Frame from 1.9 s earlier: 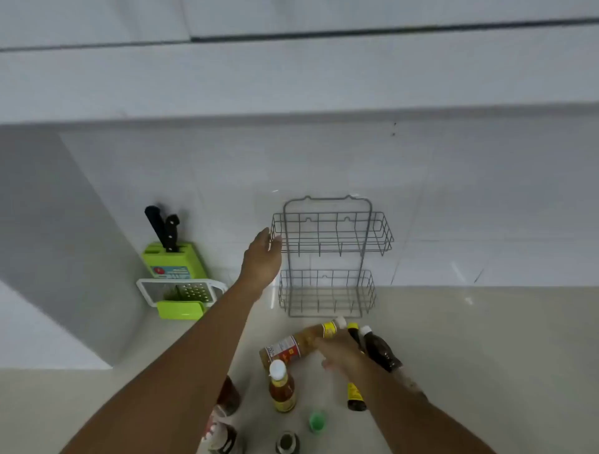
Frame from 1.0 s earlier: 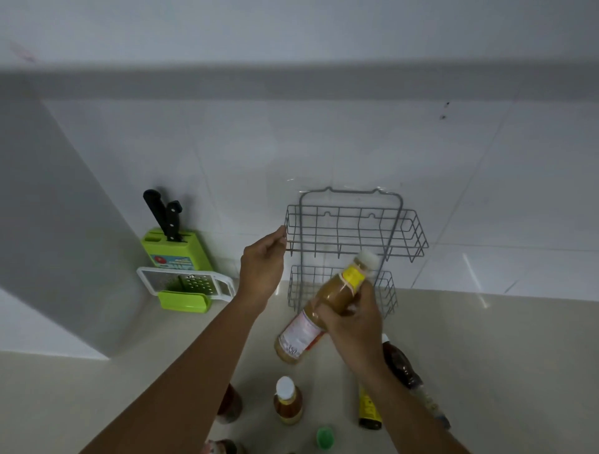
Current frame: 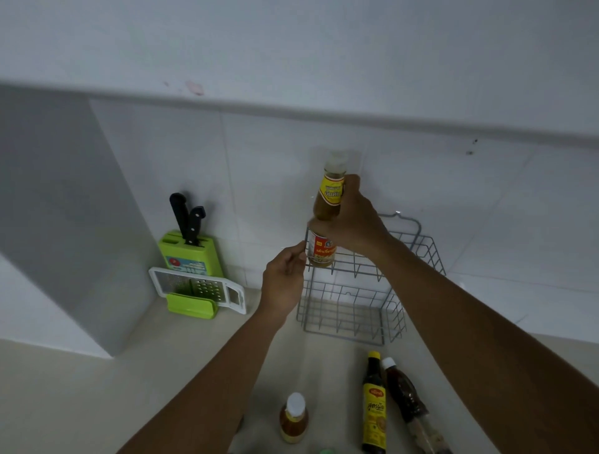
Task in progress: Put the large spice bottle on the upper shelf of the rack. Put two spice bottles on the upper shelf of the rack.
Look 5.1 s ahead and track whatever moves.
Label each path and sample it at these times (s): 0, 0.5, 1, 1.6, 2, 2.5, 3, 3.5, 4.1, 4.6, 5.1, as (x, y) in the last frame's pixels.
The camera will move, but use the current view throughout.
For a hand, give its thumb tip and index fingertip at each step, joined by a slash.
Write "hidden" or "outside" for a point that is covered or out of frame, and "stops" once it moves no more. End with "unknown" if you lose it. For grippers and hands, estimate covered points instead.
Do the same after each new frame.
large tan sauce bottle: (327, 213) (324, 216) (324, 216) (324, 216) (324, 216) (324, 216) (324, 216) (318, 206) (317, 189) (326, 221) (325, 217)
yellow-capped Maggi bottle: (374, 403) (374, 403) (374, 403) (374, 403) (389, 401) (417, 246) (384, 228) (382, 238) (355, 237) stops
dark sauce bottle with white cap: (413, 407) (413, 407) (413, 407) (413, 407) (415, 405) (468, 283) (411, 230) (404, 237) (379, 235) stops
left hand: (300, 257)/(304, 244) (300, 258)/(304, 245) (319, 292)/(312, 274) (396, 395)/(368, 370) (393, 409)/(376, 387) (430, 266)/(411, 222) (398, 246)/(384, 216) (393, 218)/(379, 210) (364, 214)/(350, 218) (340, 224)/(338, 205) (170, 365)/(186, 354)
right hand: (309, 224)/(332, 192) (306, 229)/(324, 199) (334, 241)/(357, 203) (424, 399)/(423, 382) (415, 430)/(422, 416) (445, 313)/(462, 280) (403, 255)/(410, 227) (404, 248)/(399, 230) (378, 248)/(379, 229) (395, 258)/(409, 226) (238, 391)/(222, 356)

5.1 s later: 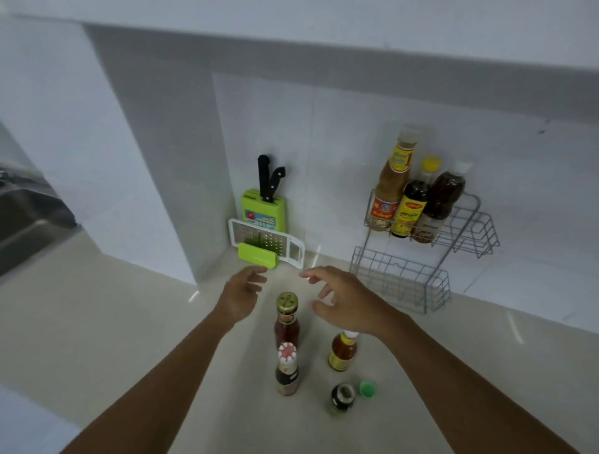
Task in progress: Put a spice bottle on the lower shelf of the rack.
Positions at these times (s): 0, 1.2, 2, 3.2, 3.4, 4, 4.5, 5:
red sauce bottle with gold cap: (286, 325) (298, 296) (331, 274) (369, 256) (365, 258) stops
small orange sauce bottle with white cap: (343, 350) (343, 350) (343, 350) (343, 350) (343, 350) (343, 350) (343, 350) (355, 314)
left hand: (251, 286)/(263, 280) (309, 310)/(310, 305) (340, 284)/(337, 277) (343, 282)/(355, 273) (340, 283)/(355, 270) (338, 285)/(346, 275) (324, 307)/(336, 295) (364, 352)/(364, 313)
right hand: (311, 302)/(300, 275) (320, 252)/(334, 257) (358, 238)/(362, 250) (366, 262)/(370, 251) (363, 255)/(366, 246) (355, 255)/(368, 248) (346, 311)/(349, 300) (371, 311)/(381, 305)

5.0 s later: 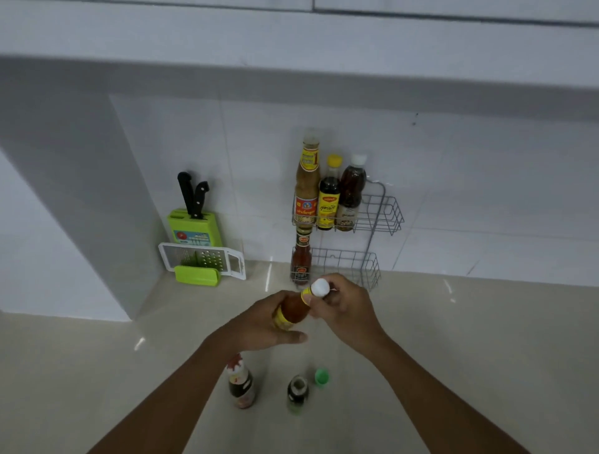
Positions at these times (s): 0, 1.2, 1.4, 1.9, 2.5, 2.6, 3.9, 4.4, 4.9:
small orange sauce bottle with white cap: (297, 306) (321, 275) (323, 265) (333, 257) (324, 256) stops
small dark bottle with green label: (297, 393) (297, 393) (297, 393) hidden hidden hidden (298, 392) (314, 377) (329, 332)
green bottle cap: (321, 377) (321, 377) (321, 377) (321, 377) hidden hidden (326, 386) (339, 357) (355, 317)
left hand: (308, 337)/(304, 303) (317, 295)/(312, 264) (328, 286)/(318, 257) (302, 287)/(292, 262) (300, 273)/(301, 270) (298, 272)/(302, 268) (294, 414)/(301, 365) (332, 390)/(323, 364) (347, 349)/(344, 322)
right hand: (307, 298)/(314, 291) (347, 241)/(354, 265) (331, 232)/(344, 251) (327, 259)/(330, 245) (318, 255)/(321, 249) (317, 257)/(320, 252) (334, 395)/(320, 377) (341, 373)/(338, 350) (360, 328)/(346, 305)

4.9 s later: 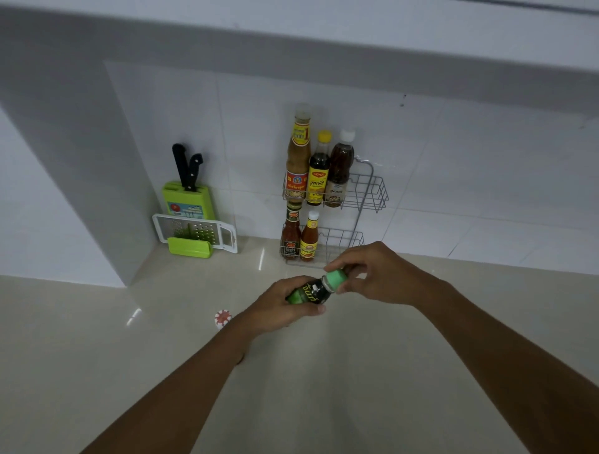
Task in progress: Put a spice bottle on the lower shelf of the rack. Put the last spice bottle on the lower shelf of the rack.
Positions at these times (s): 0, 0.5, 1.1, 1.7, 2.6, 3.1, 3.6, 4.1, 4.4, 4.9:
small dark bottle with green label: (311, 293) (304, 291) (313, 269) (322, 263) (341, 228) (325, 241) (324, 243) stops
green bottle cap: (335, 279) (330, 266) (330, 256) (344, 238) (357, 221) (329, 227) (328, 231) stops
dark bottle with red-and-white cap: (226, 326) (226, 326) (226, 326) (226, 326) (226, 326) (226, 326) (226, 326) (226, 326) (226, 326) (237, 316)
left hand: (326, 307)/(326, 285) (320, 299)/(324, 289) (324, 290)/(325, 277) (335, 281)/(335, 269) (293, 248)/(294, 236) (284, 251)/(290, 237) (284, 254)/(285, 238) (225, 282)/(239, 267) (216, 364)/(228, 327) (247, 335)/(246, 310)
right hand: (338, 288)/(327, 268) (339, 271)/(319, 261) (317, 240)/(338, 261) (336, 224)/(347, 247) (340, 228)/(348, 224) (320, 239)/(328, 231) (322, 251)/(330, 234) (335, 273)/(332, 254) (262, 312)/(249, 290) (248, 293)/(241, 280)

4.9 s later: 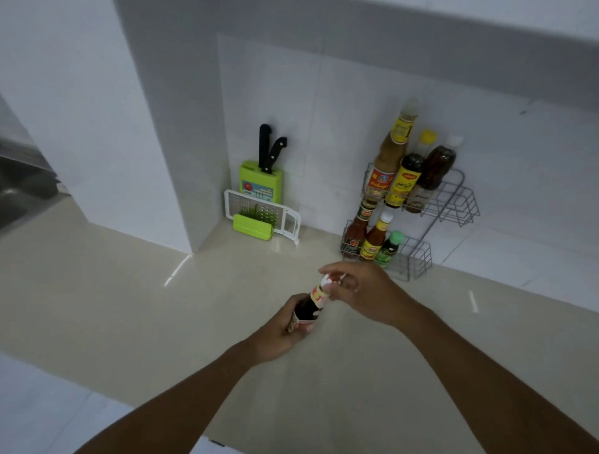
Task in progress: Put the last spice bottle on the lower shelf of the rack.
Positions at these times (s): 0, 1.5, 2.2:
dark bottle with red-and-white cap: (310, 307) (417, 252) (423, 239)
left hand: (312, 327)/(313, 302) (406, 280)/(399, 253) (359, 248)/(346, 229)
right hand: (326, 288)/(320, 273) (413, 249)/(409, 252) (417, 244)/(421, 242)

